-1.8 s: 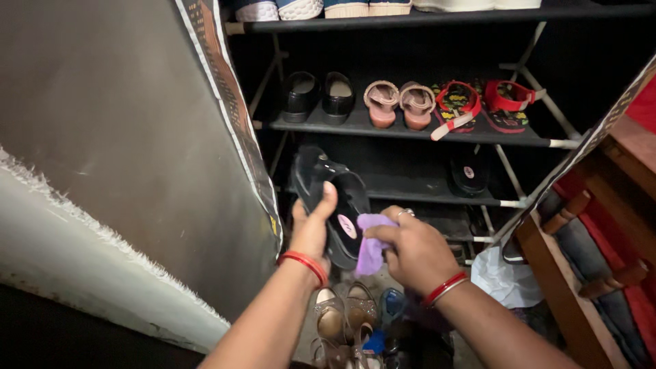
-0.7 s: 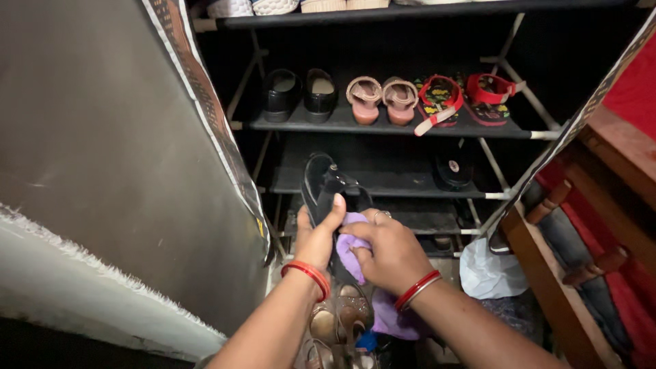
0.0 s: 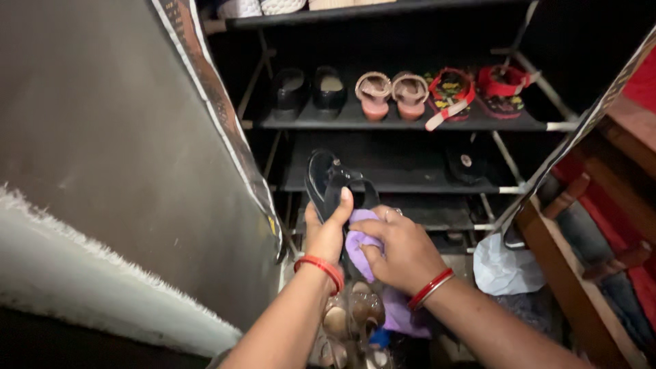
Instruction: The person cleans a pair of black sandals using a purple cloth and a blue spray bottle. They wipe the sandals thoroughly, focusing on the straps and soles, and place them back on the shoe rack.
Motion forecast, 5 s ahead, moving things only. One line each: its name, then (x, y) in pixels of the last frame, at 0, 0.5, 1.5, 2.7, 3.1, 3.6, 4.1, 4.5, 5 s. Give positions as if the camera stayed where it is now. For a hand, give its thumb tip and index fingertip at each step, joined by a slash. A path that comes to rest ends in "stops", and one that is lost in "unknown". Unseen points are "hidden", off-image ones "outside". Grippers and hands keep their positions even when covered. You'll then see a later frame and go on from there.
black sandal: (336, 195) (338, 202) (339, 202) (355, 205) (377, 223) (376, 225) (379, 235) (381, 262) (372, 242)
purple cloth: (363, 246) (373, 233) (374, 236) (390, 264) (438, 234) (438, 241) (440, 243) (402, 207) (413, 205)
left hand: (347, 191)/(331, 192) (335, 189)/(325, 190) (332, 202)/(347, 205) (351, 206)/(360, 215) (364, 230)/(373, 219) (364, 240)/(372, 214) (361, 250)/(362, 206) (362, 278)/(374, 231) (335, 252)/(350, 189)
right hand: (366, 246)/(353, 226) (378, 235)/(368, 217) (385, 235)/(370, 211) (386, 204)/(391, 190) (439, 177)/(446, 165) (425, 193)/(430, 178) (422, 204)/(423, 187) (406, 224)/(393, 210) (404, 223)/(398, 206)

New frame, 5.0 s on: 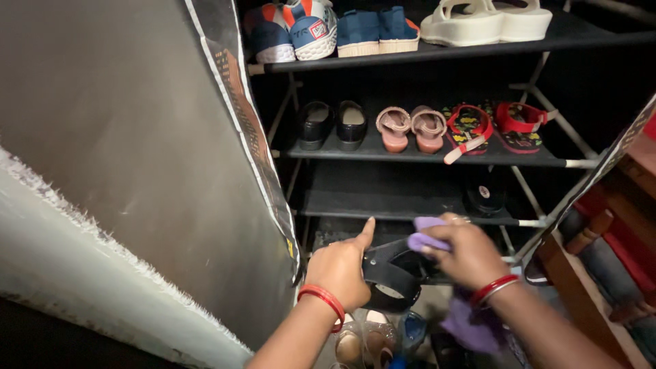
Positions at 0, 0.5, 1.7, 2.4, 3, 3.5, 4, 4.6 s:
black sandal: (392, 272) (397, 270) (396, 265) (398, 262) (393, 268) (387, 275) (401, 267) (401, 260)
purple cloth: (433, 236) (463, 296) (446, 271) (449, 270) (420, 230) (387, 242) (444, 283) (455, 277)
left hand: (355, 279)/(371, 218) (359, 280)/(369, 203) (359, 275)/(359, 200) (358, 274)/(361, 198) (355, 273)/(363, 199) (360, 277)/(367, 201) (362, 276)/(369, 200) (365, 266)/(382, 229)
right hand: (424, 253)/(417, 236) (437, 241)/(435, 228) (432, 231)/(429, 218) (437, 227)/(437, 212) (426, 246)/(409, 223) (400, 264)/(383, 245) (432, 240)/(424, 222) (447, 225)/(447, 211)

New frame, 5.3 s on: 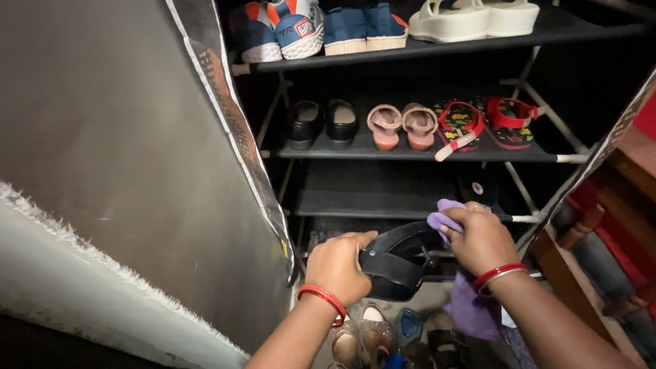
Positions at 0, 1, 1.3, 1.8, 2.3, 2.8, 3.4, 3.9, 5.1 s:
black sandal: (395, 260) (389, 270) (392, 263) (387, 272) (394, 261) (393, 266) (387, 274) (397, 260) (390, 247)
purple cloth: (459, 282) (402, 229) (439, 270) (391, 234) (449, 272) (436, 272) (391, 237) (447, 262) (448, 276)
left hand: (358, 271)/(375, 236) (360, 271)/(376, 237) (358, 270)/(374, 235) (354, 271)/(373, 238) (364, 272)/(374, 234) (357, 274)/(377, 237) (357, 273)/(377, 238) (377, 277)/(369, 242) (379, 250)/(379, 248)
right hand: (440, 229)/(438, 215) (414, 249)/(395, 229) (426, 232)/(416, 214) (406, 255)/(386, 235) (436, 225)/(436, 209) (425, 237)/(412, 218) (405, 258)/(385, 236) (432, 223)/(428, 203) (434, 231)/(433, 212)

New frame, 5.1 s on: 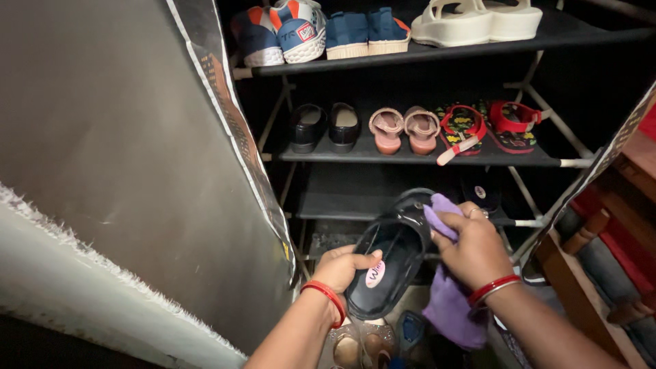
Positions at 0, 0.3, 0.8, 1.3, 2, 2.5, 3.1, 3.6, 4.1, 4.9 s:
black sandal: (392, 252) (391, 255) (389, 249) (387, 249) (391, 249) (397, 253) (391, 255) (394, 268) (405, 270) (373, 247)
purple cloth: (449, 282) (448, 280) (439, 282) (437, 285) (446, 290) (455, 271) (444, 256) (423, 225) (437, 227) (390, 254)
left hand: (381, 255)/(380, 253) (378, 258)/(381, 255) (377, 250)/(379, 250) (378, 253)/(381, 248) (382, 254)/(383, 249) (388, 257)/(388, 252) (380, 249)/(362, 236) (387, 263)/(377, 246) (386, 234)/(417, 260) (349, 236)/(383, 250)
right hand: (435, 236)/(435, 217) (440, 241)/(430, 222) (423, 247)/(416, 230) (421, 245)/(419, 225) (419, 244)/(413, 229) (446, 229)/(445, 212) (443, 214)/(447, 197) (422, 242)/(415, 217) (418, 228)/(436, 216) (392, 275)/(382, 258)

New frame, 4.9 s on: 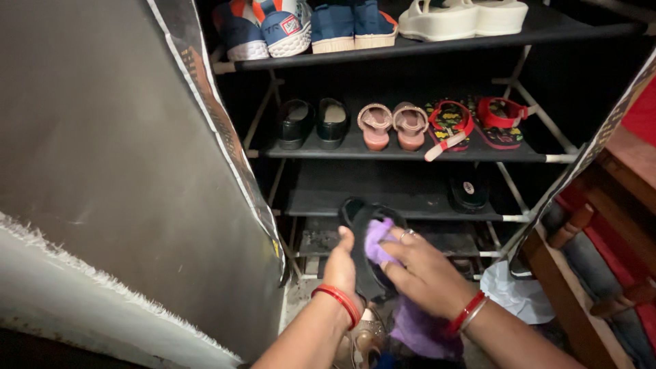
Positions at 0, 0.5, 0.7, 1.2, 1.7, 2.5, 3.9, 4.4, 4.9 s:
black sandal: (367, 241) (376, 248) (368, 246) (366, 246) (338, 244) (350, 245) (344, 239) (346, 246) (366, 258)
purple cloth: (383, 248) (392, 242) (384, 247) (385, 245) (378, 265) (377, 258) (367, 260) (371, 262) (387, 261)
left hand: (342, 230)/(376, 243) (354, 230)/(385, 246) (346, 228)/(376, 239) (344, 223)/(378, 236) (314, 225)/(349, 236) (327, 225)/(363, 237) (327, 226)/(358, 239) (328, 225)/(361, 236) (350, 234)/(379, 248)
right hand: (385, 269)/(376, 252) (402, 254)/(390, 237) (392, 260)/(378, 243) (404, 262)/(386, 248) (389, 272)/(368, 257) (395, 266)/(373, 251) (390, 269)/(357, 251) (388, 273)/(362, 257) (393, 268)/(382, 261)

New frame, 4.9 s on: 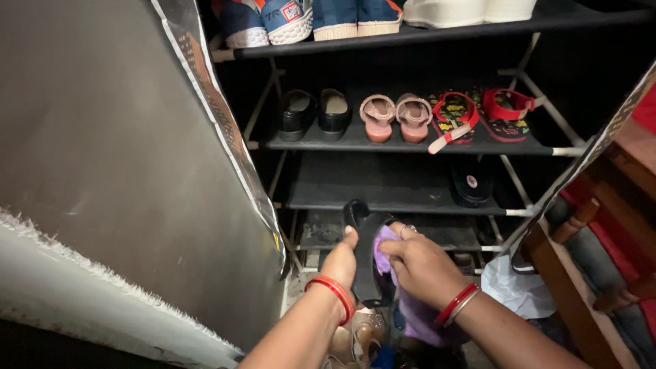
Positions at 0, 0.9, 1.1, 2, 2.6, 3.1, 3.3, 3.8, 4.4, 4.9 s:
black sandal: (367, 251) (346, 239) (362, 248) (366, 253) (340, 236) (333, 231) (357, 235) (338, 233) (348, 238) (364, 240)
purple cloth: (387, 254) (370, 257) (379, 253) (385, 254) (382, 246) (378, 252) (386, 244) (379, 254) (384, 251) (391, 246)
left hand: (351, 227)/(380, 241) (327, 217)/(357, 232) (344, 226)/(371, 240) (348, 228)/(376, 243) (314, 223)/(341, 231) (307, 219)/(334, 225) (332, 216)/(358, 229) (313, 222)/(340, 224) (322, 221)/(348, 226) (339, 222)/(367, 232)
right hand: (394, 261)/(383, 254) (384, 269)/(363, 256) (394, 266)/(374, 251) (394, 261)/(378, 250) (404, 266)/(373, 247) (401, 271)/(376, 262) (405, 265)/(380, 250) (400, 277)/(369, 261) (400, 272)/(373, 257) (405, 268)/(379, 250)

